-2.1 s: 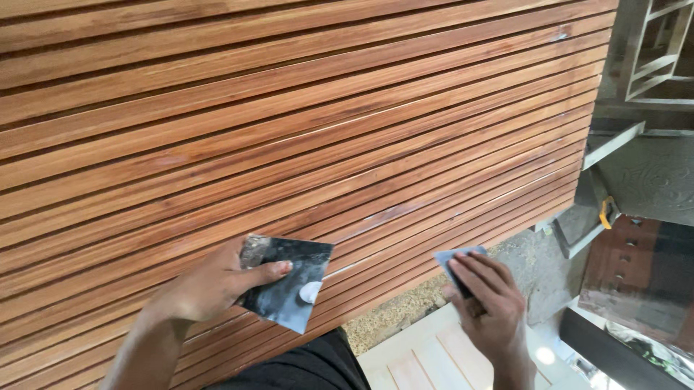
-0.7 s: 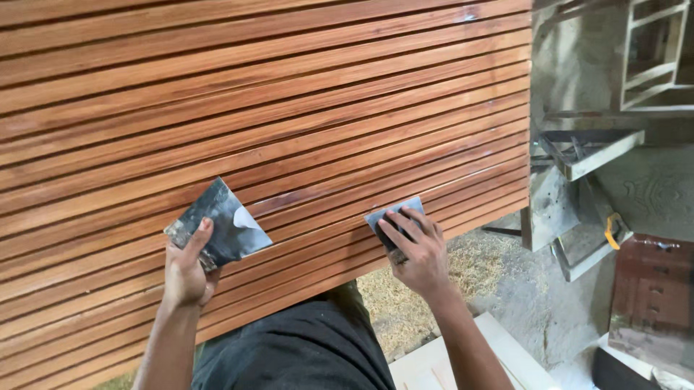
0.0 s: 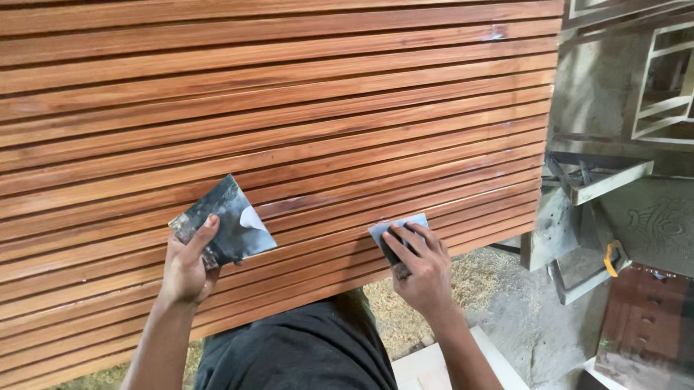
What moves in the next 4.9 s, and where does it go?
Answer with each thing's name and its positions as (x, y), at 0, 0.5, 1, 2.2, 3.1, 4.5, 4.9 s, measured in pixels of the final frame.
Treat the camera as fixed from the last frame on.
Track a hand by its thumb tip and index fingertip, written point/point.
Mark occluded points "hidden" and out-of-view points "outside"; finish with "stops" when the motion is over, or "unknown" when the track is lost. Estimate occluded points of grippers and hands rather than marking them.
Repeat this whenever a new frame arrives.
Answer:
wide metal scraper with putty blob: (224, 223) (226, 222) (230, 222) (297, 244) (246, 244) (265, 237) (265, 235)
smaller dark metal putty scraper: (400, 241) (398, 237) (401, 240) (415, 247) (397, 224) (412, 241) (402, 224)
left hand: (214, 219)/(224, 210) (216, 217)/(227, 208) (220, 217)/(231, 210) (285, 244)/(304, 237) (235, 241)/(254, 228) (257, 235)/(272, 229) (257, 234)/(273, 225)
right hand: (397, 261)/(386, 235) (395, 258)/(386, 231) (401, 260)/(390, 235) (415, 259)/(405, 241) (411, 229)/(391, 217) (415, 249)/(402, 229) (413, 228)/(396, 216)

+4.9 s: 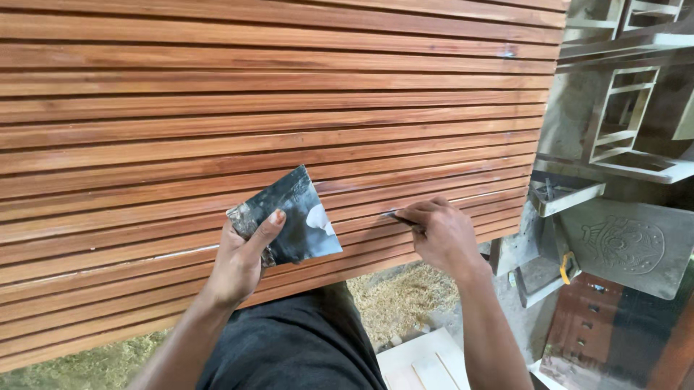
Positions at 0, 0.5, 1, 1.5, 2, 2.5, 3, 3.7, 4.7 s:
wide metal scraper with putty blob: (286, 219) (278, 224) (272, 221) (327, 212) (320, 165) (326, 138) (333, 127) (259, 36) (275, 57)
smaller dark metal putty scraper: (406, 221) (410, 219) (403, 227) (447, 254) (409, 201) (437, 179) (421, 167) (369, 204) (363, 212)
left hand: (280, 217)/(294, 210) (271, 220)/(284, 211) (263, 217)/(279, 207) (319, 211)/(333, 204) (305, 163)/(318, 155) (332, 122)/(345, 122) (338, 114)/(360, 110) (261, 36)/(265, 1) (278, 65)/(275, 19)
right hand: (416, 225)/(400, 213) (426, 224)/(408, 218) (410, 236)/(403, 219) (442, 274)/(444, 238) (411, 231)/(398, 205) (436, 207)/(426, 176) (420, 189)/(403, 163) (385, 228)/(357, 198) (375, 219)/(348, 202)

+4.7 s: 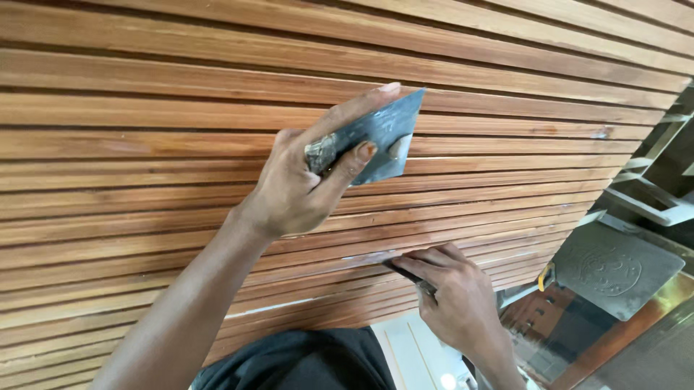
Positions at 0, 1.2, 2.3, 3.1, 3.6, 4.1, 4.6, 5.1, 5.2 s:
wide metal scraper with putty blob: (371, 141) (373, 140) (373, 141) (374, 136) (365, 135) (368, 141) (367, 137) (225, 204) (195, 209)
smaller dark metal putty scraper: (409, 274) (378, 269) (415, 267) (390, 239) (386, 234) (391, 238) (406, 237) (317, 240) (316, 242)
left hand: (371, 149)/(382, 96) (372, 150)/(383, 99) (376, 153)/(387, 95) (373, 146)/(385, 85) (368, 144)/(382, 88) (370, 147)/(383, 90) (373, 140)/(387, 81) (214, 205)/(203, 144) (189, 213)/(176, 153)
right hand: (420, 283)/(395, 259) (398, 286)/(371, 258) (432, 281)/(407, 252) (384, 269)/(377, 229) (383, 270)/(372, 231) (388, 265)/(379, 228) (419, 268)/(404, 232) (323, 263)/(328, 223) (328, 260)/(325, 223)

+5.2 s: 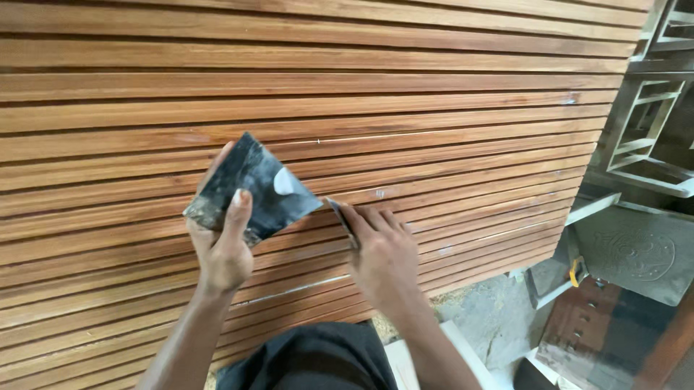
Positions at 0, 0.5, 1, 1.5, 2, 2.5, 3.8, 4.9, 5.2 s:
wide metal scraper with putty blob: (252, 192) (244, 196) (244, 188) (335, 246) (304, 310) (337, 310) (435, 208) (466, 157) (375, 216)
smaller dark metal putty scraper: (345, 222) (408, 206) (406, 200) (425, 270) (389, 168) (414, 172) (479, 217) (507, 203) (413, 229)
left hand: (249, 192)/(235, 152) (242, 197)/(225, 163) (244, 189)/(228, 153) (323, 248)/(321, 209) (302, 322)/(303, 308) (328, 318)/(322, 301) (437, 207)/(434, 179) (454, 169)/(459, 162) (366, 221)/(362, 207)
right hand: (357, 237)/(350, 204) (403, 227)/(396, 194) (406, 226)/(395, 194) (425, 286)/(409, 277) (398, 184)/(375, 177) (430, 175)/(408, 169) (488, 239)/(463, 232) (512, 215)/(506, 196) (416, 253)/(416, 223)

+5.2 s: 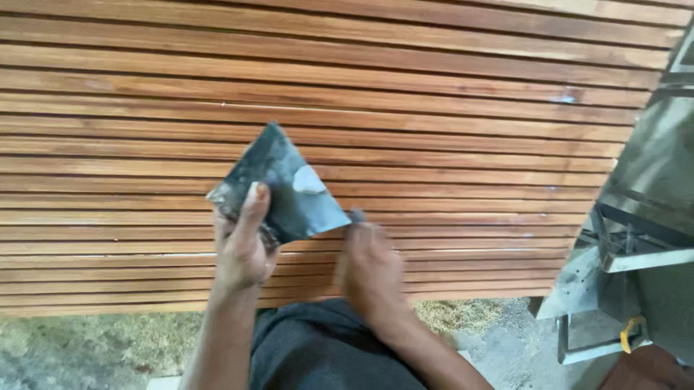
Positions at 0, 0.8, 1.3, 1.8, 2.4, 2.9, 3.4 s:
wide metal scraper with putty blob: (276, 190) (315, 277) (309, 283) (142, 158) (81, 139) (78, 158) (90, 163)
smaller dark metal putty scraper: (357, 221) (416, 279) (358, 317) (367, 335) (354, 320) (330, 291) (257, 289)
left hand: (259, 191)/(264, 177) (311, 267)/(328, 239) (306, 275)/(327, 256) (126, 150)/(141, 148) (59, 122)/(75, 116) (64, 140)/(91, 136) (73, 147)/(92, 158)
right hand: (356, 249)/(360, 216) (425, 310)/(398, 283) (361, 355)/(331, 329) (380, 342)/(372, 324) (354, 328)/(359, 308) (334, 304)/(323, 274) (267, 311)/(248, 277)

